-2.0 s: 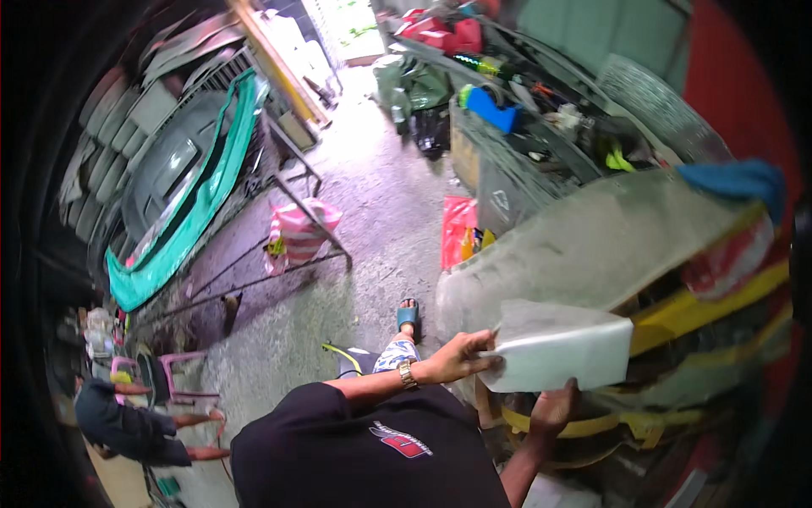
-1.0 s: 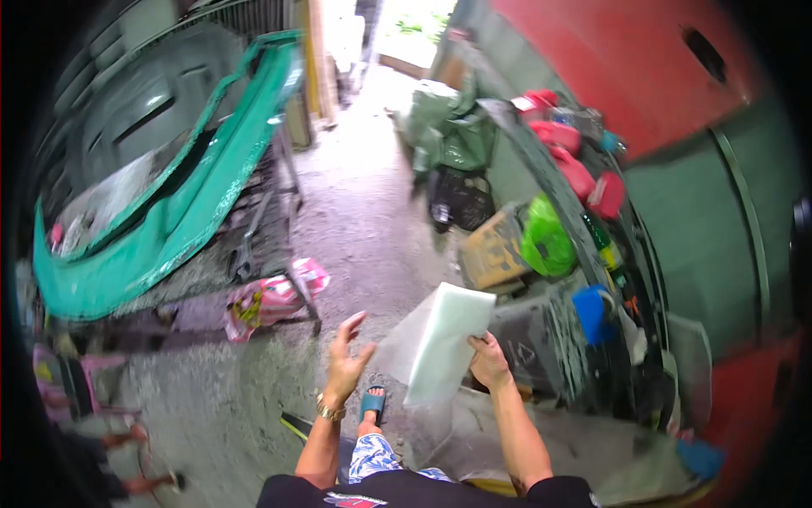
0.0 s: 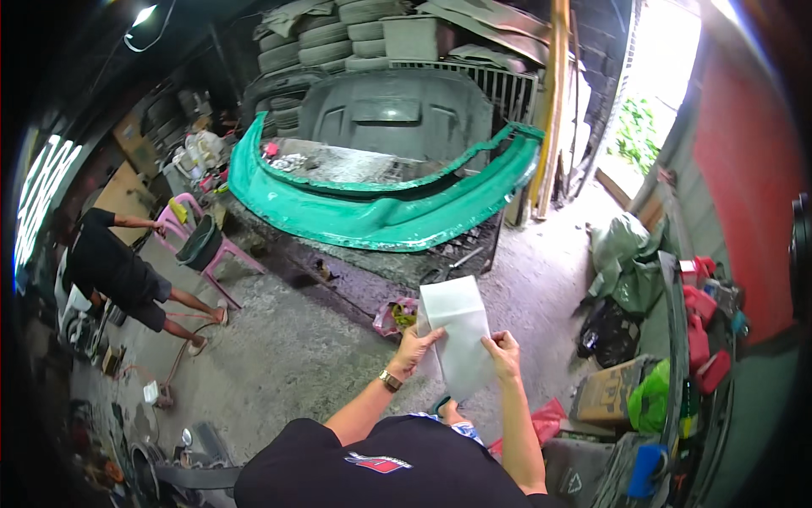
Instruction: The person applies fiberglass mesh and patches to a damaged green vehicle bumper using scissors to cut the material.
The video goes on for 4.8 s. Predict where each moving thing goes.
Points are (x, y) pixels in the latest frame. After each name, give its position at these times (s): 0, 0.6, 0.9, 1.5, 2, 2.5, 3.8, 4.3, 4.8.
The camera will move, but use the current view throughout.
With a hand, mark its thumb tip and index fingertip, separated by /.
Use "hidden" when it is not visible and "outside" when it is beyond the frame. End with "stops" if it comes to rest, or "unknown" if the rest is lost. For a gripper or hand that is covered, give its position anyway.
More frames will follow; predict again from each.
stack of white fiberglass sheets: (457, 328) (450, 281) (418, 274) (375, 252) (363, 230) (329, 168) (363, 186) (358, 183) (353, 175)
single translucent fiberglass sheet: hidden hidden hidden hidden (409, 219) (461, 234) (395, 255) (395, 270) (395, 277)
left hand: (442, 330)/(443, 323) (439, 282)/(440, 280) (397, 270)/(403, 270) (354, 243)/(363, 248) (348, 222)/(353, 225) (309, 163)/(313, 164) (354, 178)/(355, 180) (351, 168)/(348, 164) (353, 156)/(357, 154)
right hand: (483, 338)/(488, 338) (478, 279)/(481, 281) (442, 271)/(450, 278) (403, 249)/(405, 257) (418, 229)/(415, 229) (472, 242)/(471, 239) (389, 258)/(400, 257) (389, 272)/(402, 276) (391, 277)/(405, 285)

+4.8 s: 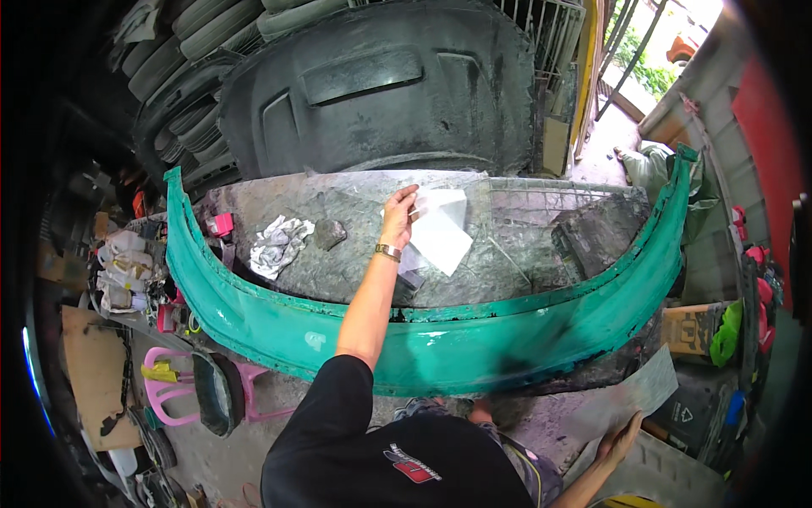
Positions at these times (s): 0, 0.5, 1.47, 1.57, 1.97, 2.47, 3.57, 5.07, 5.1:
single translucent fiberglass sheet: (622, 399) (624, 390) (626, 398) (621, 403) (628, 393) (617, 373) (577, 255) (397, 415) (397, 413)
left hand: (414, 197)/(416, 187) (431, 259)/(433, 257) (420, 224)/(422, 216) (423, 208)/(425, 199) (415, 192)/(419, 190) (424, 241)/(424, 241) (437, 257)/(427, 249) (363, 412)/(366, 400) (359, 412)/(361, 401)
right hand: (639, 416)/(636, 404) (641, 409)/(639, 396) (631, 409)/(632, 401) (628, 406)/(630, 400) (639, 388)/(639, 388) (629, 361)/(638, 358) (566, 227)/(578, 220) (403, 413)/(403, 395) (407, 412)/(408, 396)

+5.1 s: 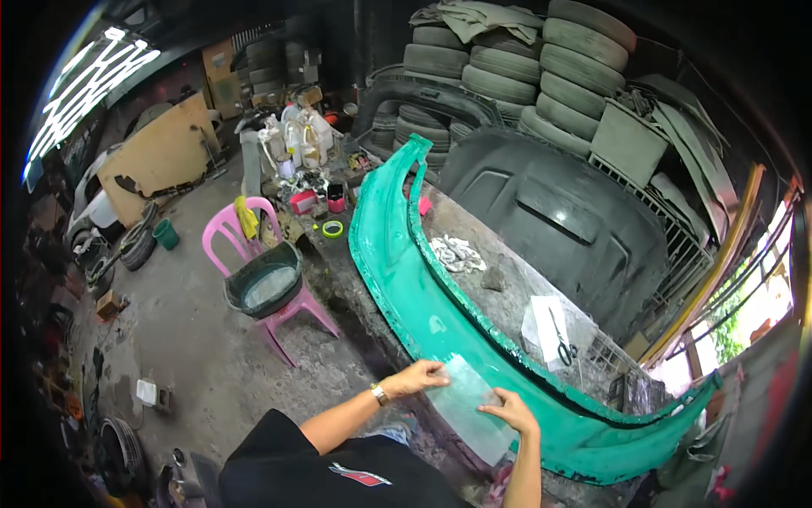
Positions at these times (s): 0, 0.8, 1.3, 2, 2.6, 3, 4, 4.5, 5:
single translucent fiberglass sheet: (471, 406) (447, 321) (456, 296) (439, 321) (445, 319) (452, 309) (457, 302) (455, 306) (456, 309)
left hand: (448, 384)/(451, 381) (425, 301)/(423, 302) (434, 273)/(433, 274) (411, 290)/(416, 289) (422, 286)/(421, 288) (427, 275)/(425, 276) (432, 277)/(430, 276) stops
right hand: (481, 409)/(487, 402) (476, 345)/(483, 347) (485, 321)/(493, 321) (472, 346)/(484, 345) (463, 352)/(466, 350) (470, 343)/(472, 342) stops

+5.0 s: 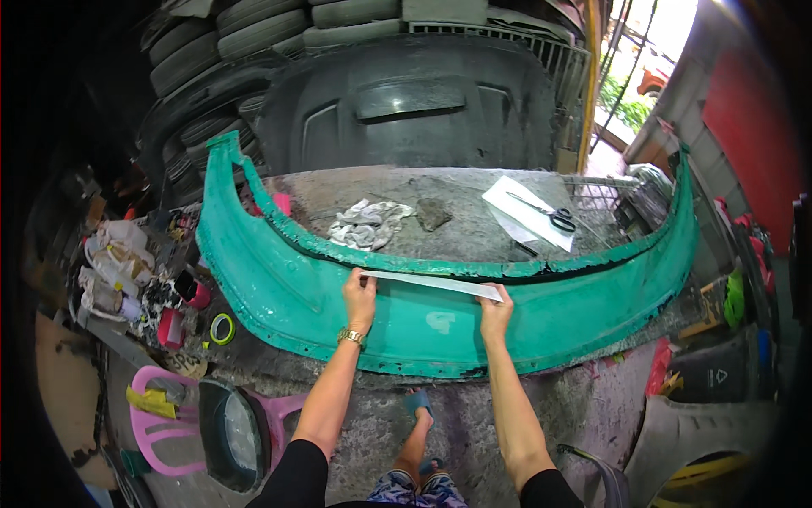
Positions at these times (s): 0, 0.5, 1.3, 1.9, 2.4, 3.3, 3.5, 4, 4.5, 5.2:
single translucent fiberglass sheet: (430, 283) (431, 287) (443, 290) (435, 301) (451, 295) (439, 283) (442, 280) (448, 277) (420, 275) (403, 272)
left hand: (372, 275)/(370, 278) (374, 273)/(370, 278) (403, 277)/(410, 266) (418, 278)/(432, 266) (454, 276)/(456, 268) (413, 276)/(453, 239) (419, 276)/(459, 238) (428, 274)/(466, 236) (362, 337)/(359, 318) (419, 316)/(420, 313)
right hand: (479, 293)/(480, 289) (485, 294)/(485, 295) (481, 300)/(483, 296) (472, 315)/(476, 308) (437, 327)/(464, 295) (466, 296)/(473, 295) (466, 292)/(474, 291) (469, 289)/(477, 288) (406, 313)/(421, 295) (413, 269)/(411, 250)

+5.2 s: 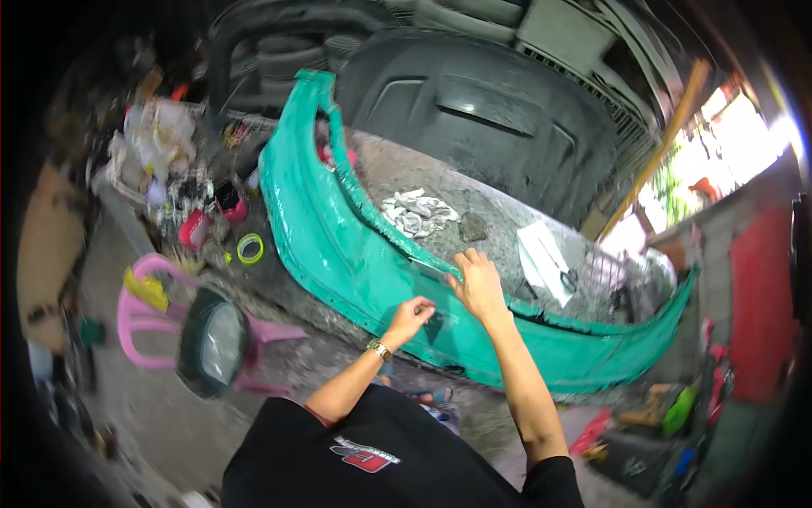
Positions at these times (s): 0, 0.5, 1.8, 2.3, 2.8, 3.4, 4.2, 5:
single translucent fiberglass sheet: (441, 276) (462, 287) (460, 288) (460, 286) (462, 283) stops
left hand: (433, 310)/(434, 307) (456, 312)/(455, 309) (416, 274)/(415, 268) (414, 269)/(412, 264) (467, 301)/(455, 284) (443, 277)/(423, 266) (498, 314)/(474, 291) (450, 286)/(422, 263)
right hand: (451, 278)/(456, 263) (423, 259)/(426, 253) (426, 267)/(425, 263) (424, 267)/(423, 262) (422, 267)/(420, 254) (432, 240)/(434, 229) (501, 269)/(501, 263) (521, 284)/(521, 282)

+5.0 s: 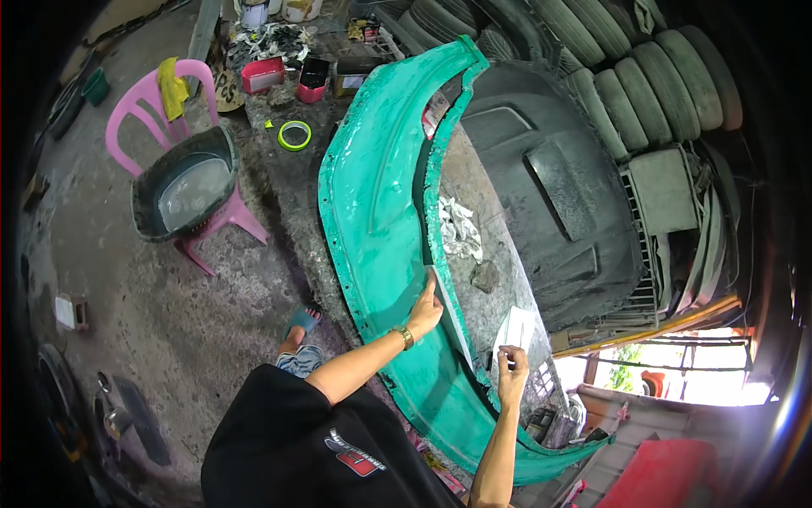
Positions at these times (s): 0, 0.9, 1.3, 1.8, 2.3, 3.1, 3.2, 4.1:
left hand: (437, 308)/(429, 271) (438, 303)/(427, 268) (442, 322)/(432, 288) (461, 370)/(451, 336) (452, 362)/(442, 330) (464, 382)/(459, 350) (466, 385)/(461, 354) (440, 302)/(427, 269)
right hand: (501, 354)/(501, 352) (495, 357)/(495, 354) (493, 357)/(493, 355) (501, 366)/(501, 364) (502, 374)/(502, 372) (500, 390)/(499, 389) (499, 390)/(498, 388) (494, 386)/(494, 384)

